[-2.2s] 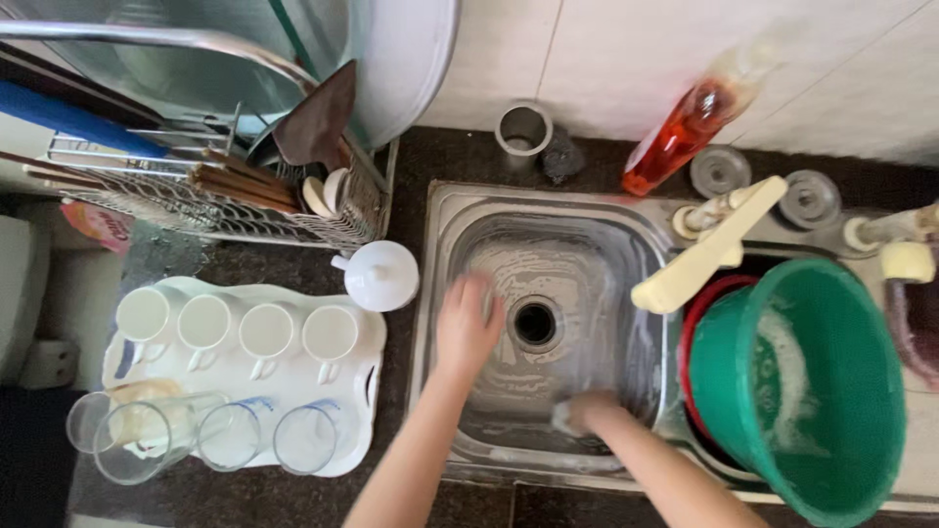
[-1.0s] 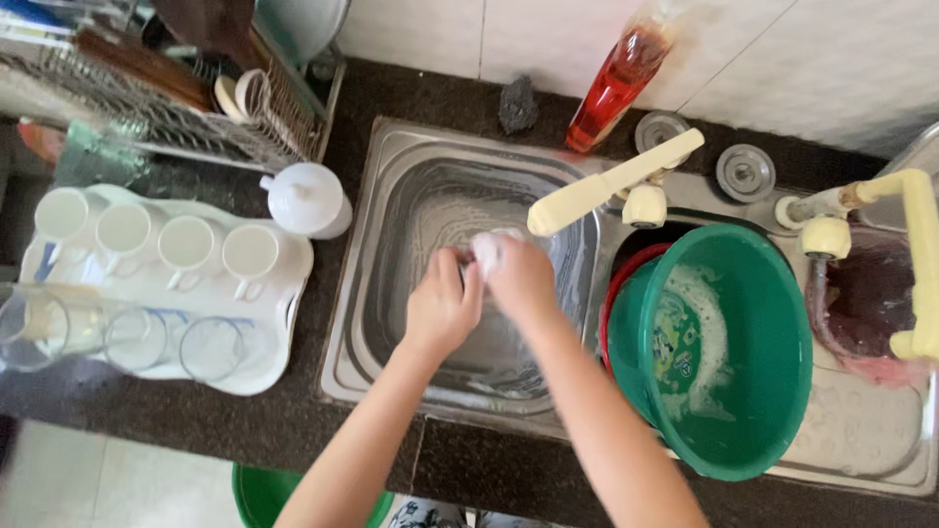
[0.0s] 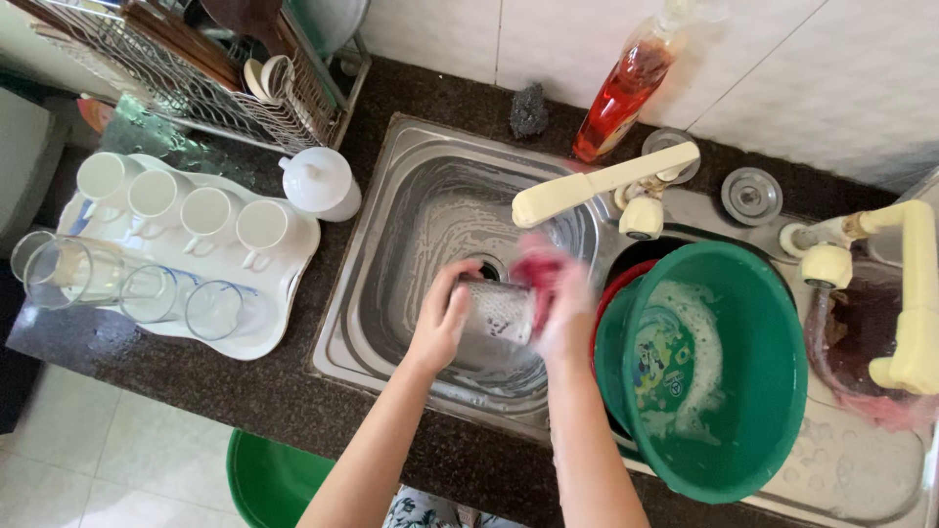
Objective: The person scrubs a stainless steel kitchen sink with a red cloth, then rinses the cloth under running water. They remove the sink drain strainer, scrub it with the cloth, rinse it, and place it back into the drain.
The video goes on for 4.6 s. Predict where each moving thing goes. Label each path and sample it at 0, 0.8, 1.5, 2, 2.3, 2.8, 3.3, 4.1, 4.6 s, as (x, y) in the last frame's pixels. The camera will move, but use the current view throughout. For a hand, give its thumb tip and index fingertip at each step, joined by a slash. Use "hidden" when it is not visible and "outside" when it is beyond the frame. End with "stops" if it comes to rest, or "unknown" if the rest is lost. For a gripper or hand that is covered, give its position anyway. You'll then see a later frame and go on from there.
perforated steel drain strainer cup: (496, 311) (478, 277) (461, 264) (461, 275) (469, 301) (415, 284) (400, 267) (449, 290) (442, 287)
red mesh cloth: (543, 283) (519, 285) (473, 309) (495, 318) (535, 312) (551, 331) (534, 331) (484, 298) (473, 293)
left hand: (461, 284)/(472, 267) (444, 259)/(441, 260) (452, 256)/(444, 246) (464, 273)/(434, 246) (488, 343)/(438, 242) (388, 271)/(357, 224) (411, 262)/(379, 225) (462, 339)/(477, 257) (455, 326)/(470, 258)
right hand: (570, 268)/(543, 264) (490, 297)/(527, 270) (444, 317)/(444, 309) (494, 324)/(499, 297) (563, 283)/(564, 282) (575, 287)/(576, 286) (577, 290)/(555, 299) (461, 371)/(483, 343) (448, 293)/(452, 270)

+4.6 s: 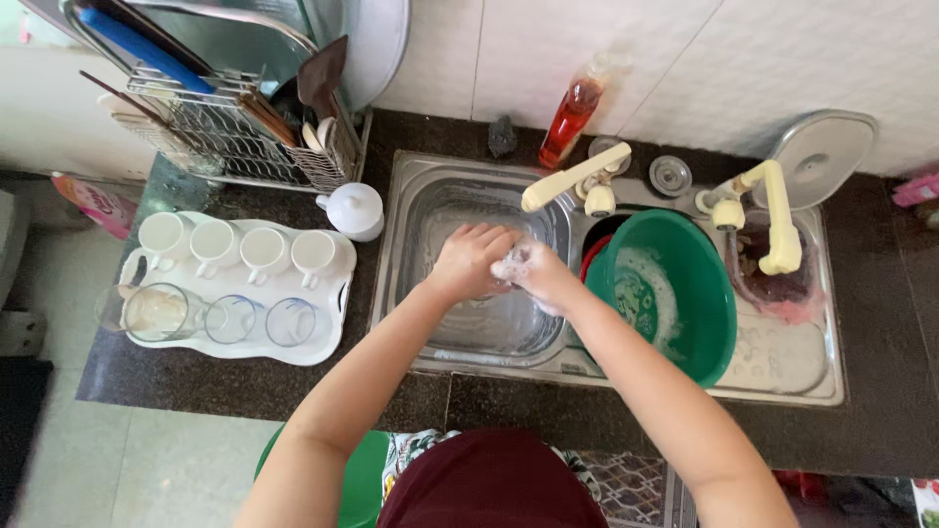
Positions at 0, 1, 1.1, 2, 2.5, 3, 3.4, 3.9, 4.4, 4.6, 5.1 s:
perforated steel drain strainer cup: (505, 255) (499, 250) (496, 253) (494, 249) (486, 253) (474, 235) (481, 241) (505, 241) (468, 250) (457, 274) (462, 275)
red mesh cloth: (514, 264) (542, 224) (518, 243) (526, 255) (526, 256) (557, 254) (579, 206) (562, 214) (502, 230) (494, 230) (490, 224)
left hand: (507, 287)/(516, 236) (509, 282)/(505, 218) (510, 286)/(513, 225) (476, 247)/(504, 215) (483, 273)/(484, 228) (489, 255)/(474, 213) (458, 209)/(489, 217) (502, 212)/(506, 223) (479, 262)/(461, 241) (455, 287)/(449, 281) (451, 262)/(446, 260)
right hand: (498, 267)/(495, 252) (551, 240)/(551, 207) (535, 268)/(527, 252) (530, 230)/(521, 245) (543, 231)/(529, 239) (579, 222)/(559, 234) (623, 203)/(594, 173) (598, 189)/(591, 183) (527, 209)/(507, 218) (508, 211)/(491, 217) (501, 223)/(500, 219)

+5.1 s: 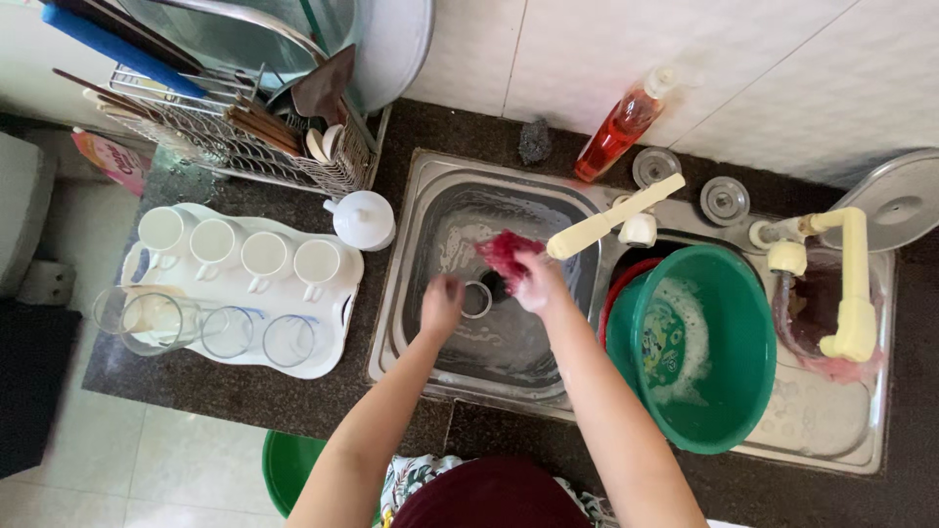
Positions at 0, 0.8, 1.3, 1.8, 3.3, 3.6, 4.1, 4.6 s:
red mesh cloth: (509, 255) (469, 278) (502, 274) (547, 271) (520, 276) (529, 271) (529, 253) (542, 266)
left hand: (463, 287)/(458, 283) (433, 259)/(462, 263) (496, 255)/(501, 252) (523, 232)/(530, 241) (504, 239)/(526, 241) (505, 243)/(521, 246) (512, 232)/(538, 232) (539, 220)/(546, 249)
right hand: (522, 254)/(520, 250) (515, 190)/(506, 194) (496, 239)/(502, 242) (554, 269)/(556, 255) (514, 239)/(516, 239) (534, 252)/(534, 259) (520, 298)/(525, 273) (575, 298)/(576, 274)

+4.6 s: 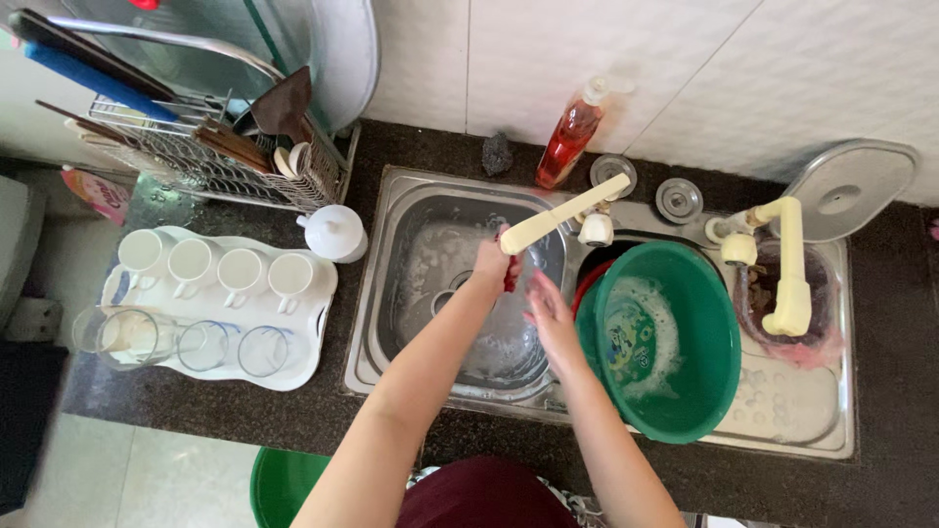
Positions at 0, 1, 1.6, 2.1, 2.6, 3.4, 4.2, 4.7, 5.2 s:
red mesh cloth: (509, 268) (497, 266) (500, 277) (519, 263) (497, 267) (492, 268) (479, 290) (489, 283) (524, 268)
left hand: (504, 225)/(513, 252) (431, 272)/(443, 263) (501, 244)/(515, 241) (505, 215)/(518, 234) (448, 249)/(477, 239) (464, 275)/(472, 261) (454, 265)/(478, 268) (470, 252)/(505, 255) (515, 245)/(516, 239)
right hand: (536, 294)/(537, 273) (506, 230)/(498, 242) (576, 267)/(519, 268) (542, 297)/(538, 281) (518, 243)/(492, 237) (525, 247)/(508, 243) (489, 241)/(488, 245) (495, 239)/(498, 250) (540, 303)/(538, 296)

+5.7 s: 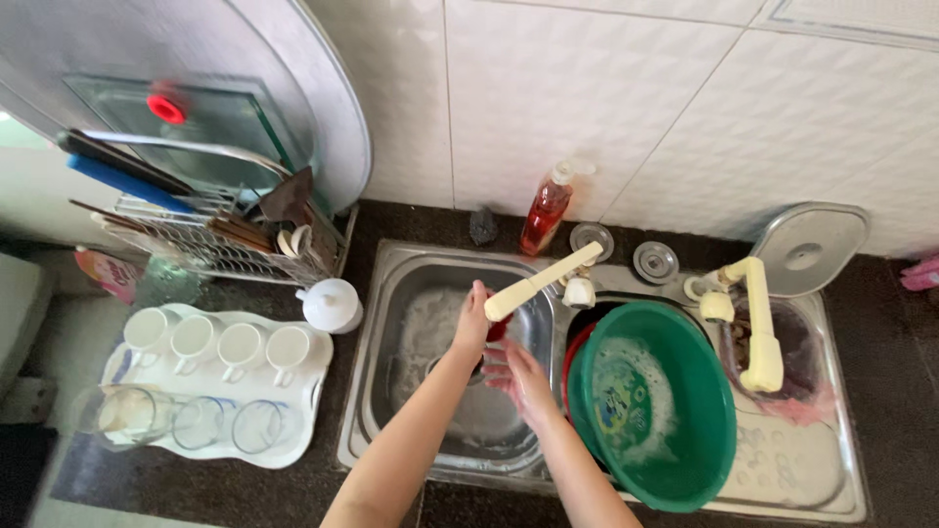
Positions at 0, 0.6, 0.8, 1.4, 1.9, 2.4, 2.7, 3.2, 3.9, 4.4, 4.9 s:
perforated steel drain strainer cup: (437, 368) (437, 368) (437, 368) (437, 368) (437, 368) (437, 368) (437, 368) (437, 368) (437, 368) (447, 351) (478, 337)
red mesh cloth: (494, 329) (477, 307) (483, 313) (484, 323) (492, 302) (482, 314) (479, 302) (477, 324) (468, 332) (577, 325) (624, 260)
left hand: (479, 283)/(497, 296) (408, 336)/(423, 331) (420, 340)/(436, 336) (478, 303)/(488, 299) (496, 277)/(504, 295) (441, 311)/(447, 295) (414, 348)/(427, 344) (434, 332)/(457, 339) (444, 300)/(489, 301) (461, 376)/(449, 361) (475, 351)/(474, 349)
right hand: (512, 349)/(496, 342) (486, 288)/(478, 289) (485, 282)/(484, 297) (546, 311)/(501, 308) (532, 354)/(525, 343) (499, 286)/(484, 290) (485, 276)/(474, 284) (486, 291)/(471, 282) (476, 301)/(469, 294) (615, 299)/(577, 305) (684, 273)/(661, 268)

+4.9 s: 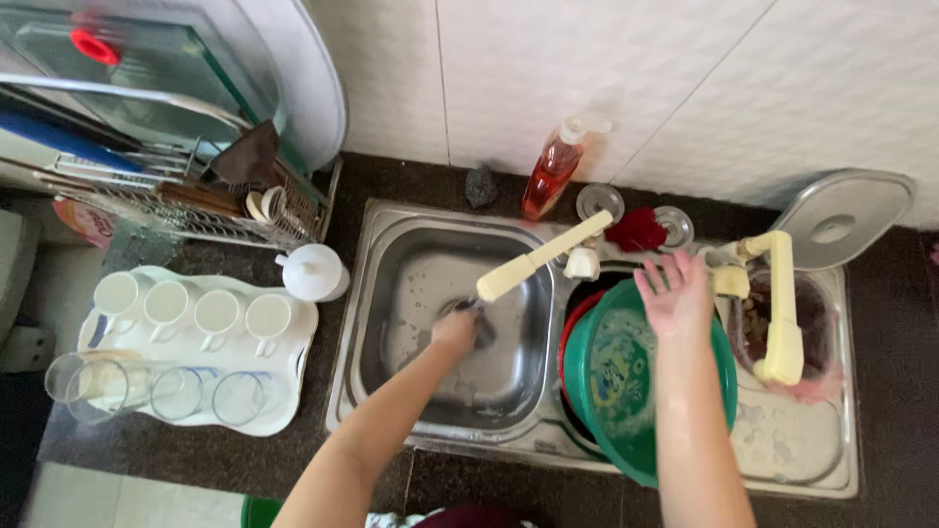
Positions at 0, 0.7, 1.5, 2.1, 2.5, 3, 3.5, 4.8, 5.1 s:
perforated steel drain strainer cup: (472, 320) (459, 314) (456, 294) (465, 309) (459, 298) (453, 306) (480, 328) (439, 328) (446, 335)
left hand: (472, 326)/(471, 324) (445, 284)/(449, 283) (455, 265)/(484, 267) (468, 275)/(494, 281) (463, 292)/(465, 279) (467, 303)/(460, 289) (500, 295)/(485, 285) (459, 343)/(436, 301) (469, 334)/(465, 318)
right hand: (700, 254)/(674, 247) (478, 299)/(480, 280) (491, 291)/(486, 280) (483, 336)/(482, 325) (464, 297)/(476, 284) (489, 283)/(478, 289) (501, 301)/(506, 290) (486, 286)/(487, 298) (476, 301)/(476, 296)

